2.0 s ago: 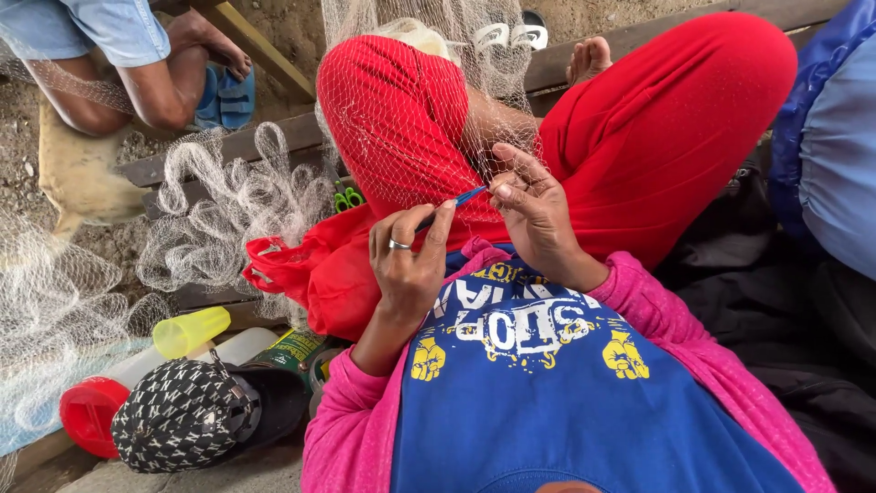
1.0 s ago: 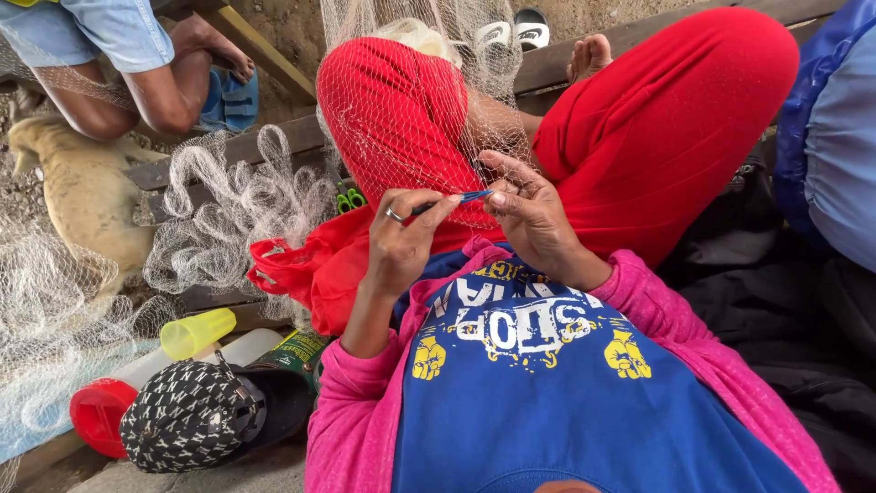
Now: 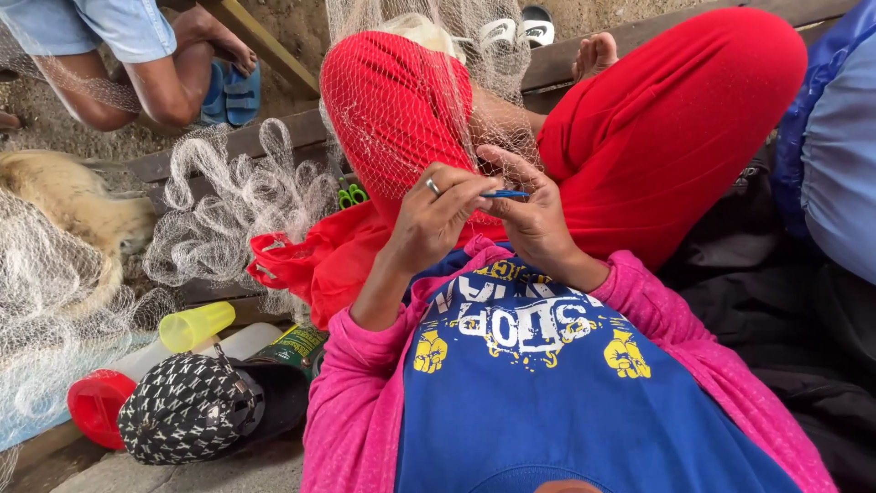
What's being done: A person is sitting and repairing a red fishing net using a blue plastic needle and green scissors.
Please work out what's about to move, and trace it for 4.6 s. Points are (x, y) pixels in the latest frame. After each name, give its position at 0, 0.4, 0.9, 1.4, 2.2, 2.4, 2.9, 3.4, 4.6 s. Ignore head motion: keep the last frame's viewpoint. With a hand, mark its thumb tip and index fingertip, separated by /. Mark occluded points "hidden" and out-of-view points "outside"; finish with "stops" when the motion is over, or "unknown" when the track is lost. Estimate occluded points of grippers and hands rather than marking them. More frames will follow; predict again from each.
blue plastic netting needle: (495, 194) (525, 236) hidden hidden (497, 292) (500, 293) (499, 290) hidden (485, 184)
white mesh fishing net: (448, 116) (445, 117) (437, 125) (436, 128) (429, 135) (431, 133) (433, 129) (443, 116) (443, 113)
left hand: (483, 197)/(493, 187) (557, 266)/(558, 268) (468, 263)/(482, 256) (483, 257)/(492, 253) (476, 281)/(493, 281) (485, 283)/(502, 283) (492, 282)/(508, 277) (525, 279)/(551, 282) (478, 179)/(483, 176)
right hand: (478, 198)/(491, 143) (479, 195)/(488, 138) (481, 194)/(486, 147) (484, 186)/(492, 143) (480, 180)/(478, 176) (470, 189)/(479, 175) (483, 168)/(490, 151) (530, 142)/(533, 136) (509, 168)/(508, 162)

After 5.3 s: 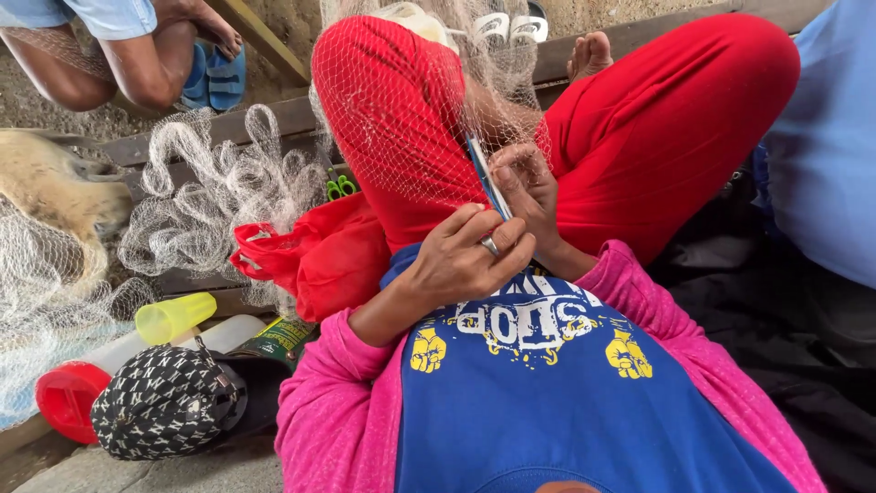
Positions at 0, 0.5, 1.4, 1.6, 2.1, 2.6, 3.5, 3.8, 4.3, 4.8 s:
blue plastic netting needle: (487, 181) (517, 228) (493, 179) (493, 182) (482, 181) (437, 196) (470, 172) (437, 169) (370, 151) (419, 217)
left hand: (524, 245)/(534, 236) (542, 275)/(554, 277) (476, 188)/(486, 176) (480, 191)/(489, 178) (455, 186)/(473, 182) (460, 188)/(472, 186) (467, 180)/(477, 167) (427, 163)/(441, 159) (356, 158)/(373, 150) (412, 210)/(426, 205)
right hand: (501, 164)/(501, 163) (517, 148)/(517, 146) (512, 154)/(512, 153) (508, 157)/(509, 154) (505, 161)/(508, 158) (501, 164)/(504, 159) (498, 172)/(500, 169) (493, 174)/(491, 171) (492, 170)/(490, 170) (499, 159)/(497, 158)

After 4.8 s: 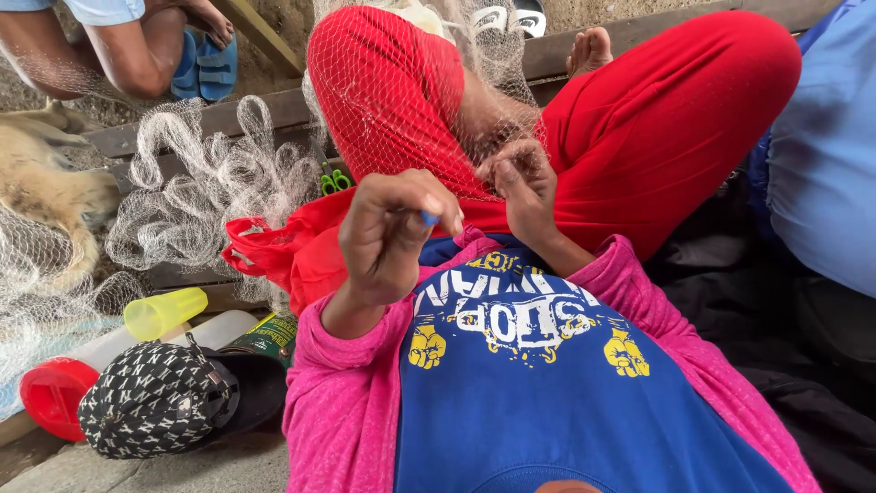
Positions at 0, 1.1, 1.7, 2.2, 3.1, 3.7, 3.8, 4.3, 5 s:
blue plastic netting needle: (427, 218) (416, 170) (420, 178) (411, 180) (404, 174) (329, 140) (286, 140) (257, 119) (481, 167)
white mesh fishing net: (438, 107) (414, 100) (407, 105) (404, 107) (400, 107) (399, 110) (398, 110) (390, 109) (379, 94)
left hand: (420, 211)/(433, 206) (435, 167)/(431, 172) (434, 169)/(430, 174) (424, 170)/(422, 174) (420, 167)/(415, 160) (341, 124)/(326, 120) (293, 124)/(293, 126) (267, 128)/(252, 100) (317, 144)/(325, 138)
right hand: (503, 158)/(501, 158) (483, 156)/(485, 152) (466, 169)/(456, 164) (460, 176)/(455, 177) (456, 170)/(457, 169) (447, 139)/(446, 140) (424, 144)/(421, 145) (433, 161)/(442, 172) (443, 175)/(434, 167)

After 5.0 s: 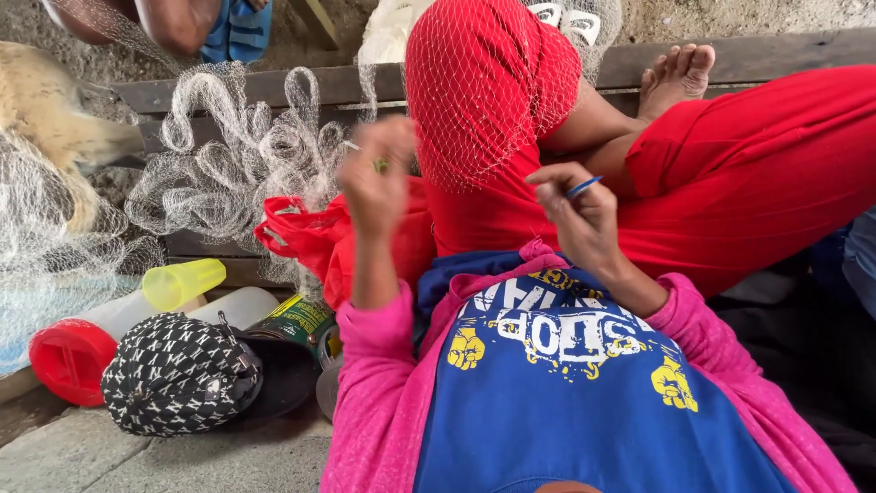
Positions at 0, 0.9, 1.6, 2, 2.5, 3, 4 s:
blue plastic netting needle: (582, 189) (572, 121) (529, 119) (538, 109) (546, 115) (543, 117) (565, 119)
green-handled scissors: hidden (387, 160) (414, 174) (417, 156) (458, 149) (461, 147) (457, 185)
left hand: (402, 141)/(411, 135) (386, 176)/(386, 159) (425, 178)/(412, 150) (421, 176)/(413, 139) (440, 170)/(450, 133) (445, 171)/(454, 134) (468, 219)/(472, 173)
right hand: (538, 192)/(528, 181) (529, 131)/(524, 115) (505, 127)/(505, 124) (497, 117)/(497, 114) (496, 120)/(498, 113) (500, 125)/(499, 120) (520, 140)/(524, 133)

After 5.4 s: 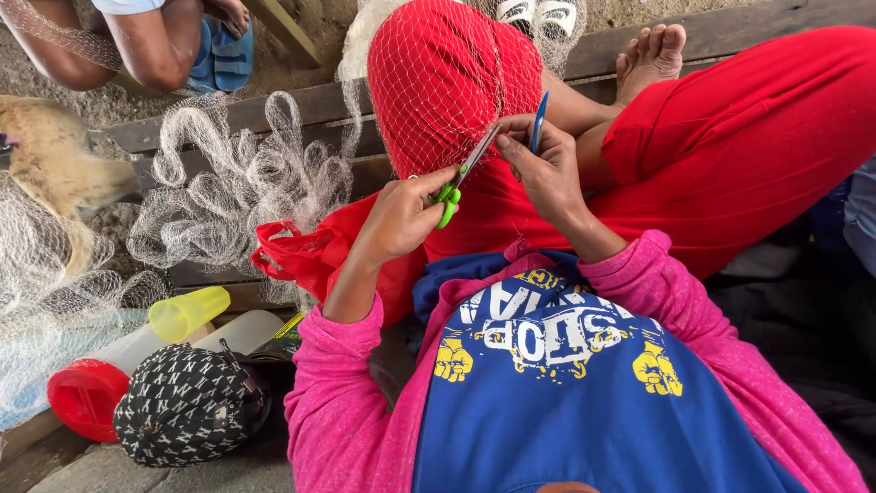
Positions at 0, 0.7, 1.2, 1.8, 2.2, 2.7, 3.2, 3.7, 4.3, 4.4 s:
blue plastic netting needle: (538, 123) (559, 111) (540, 162) (386, 219) (381, 178) (386, 227) (382, 246) (366, 227) (358, 231) (356, 232)
green-handled scissors: (457, 181) (350, 180) (366, 166) (370, 174) stops
white mesh fishing net: (452, 96) (446, 99) (446, 98) (446, 98) (447, 97) (448, 100) (441, 101) (445, 116) (437, 114) (433, 113)
left hand: (448, 208)/(458, 171) (368, 193)/(366, 155) (359, 169)/(356, 160) (384, 193)/(404, 209) (398, 164)/(399, 167) (365, 184)/(364, 192) (348, 197)/(348, 212) (340, 186)/(344, 199) (335, 192)/(339, 204) (336, 194)/(338, 203)
right hand: (496, 138)/(496, 131) (512, 125)/(513, 111) (507, 176)/(493, 175) (512, 172)/(504, 160) (540, 38)/(529, 68) outside outside/(505, 21) (623, 109)/(649, 45) (530, 87)/(516, 81) (538, 71)/(512, 67)

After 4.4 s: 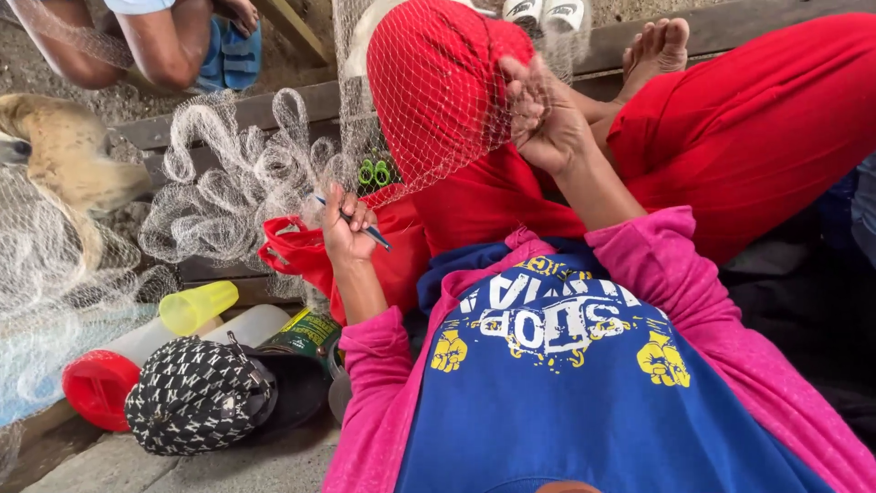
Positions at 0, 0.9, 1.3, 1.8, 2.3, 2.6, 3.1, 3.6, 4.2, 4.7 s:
blue plastic netting needle: (356, 226) (351, 218) (354, 203) (308, 208) (305, 209) (297, 214) (285, 228) (284, 231) (311, 200) (365, 187)
white mesh fishing net: (431, 107) (441, 125) (440, 120) (433, 116) (428, 120) (445, 113) (445, 110) (447, 109) (459, 109) (481, 109)
left hand: (336, 188)/(338, 198) (327, 181)/(334, 192) (331, 170)/(335, 181) (271, 178)/(287, 195) (270, 179)/(288, 198) (267, 191)/(273, 196) (246, 210)/(256, 214) (248, 211)/(258, 217) (282, 173)/(288, 180) (368, 146)/(367, 147)
right hand: (536, 63)/(511, 59) (561, 153)/(560, 152) (556, 120)/(546, 125) (597, 124)/(593, 129) (585, 117)/(542, 128) (645, 99)/(626, 73) (663, 98)/(651, 72) (686, 96)/(674, 70) (671, 106)/(651, 86) (631, 111)/(612, 99)

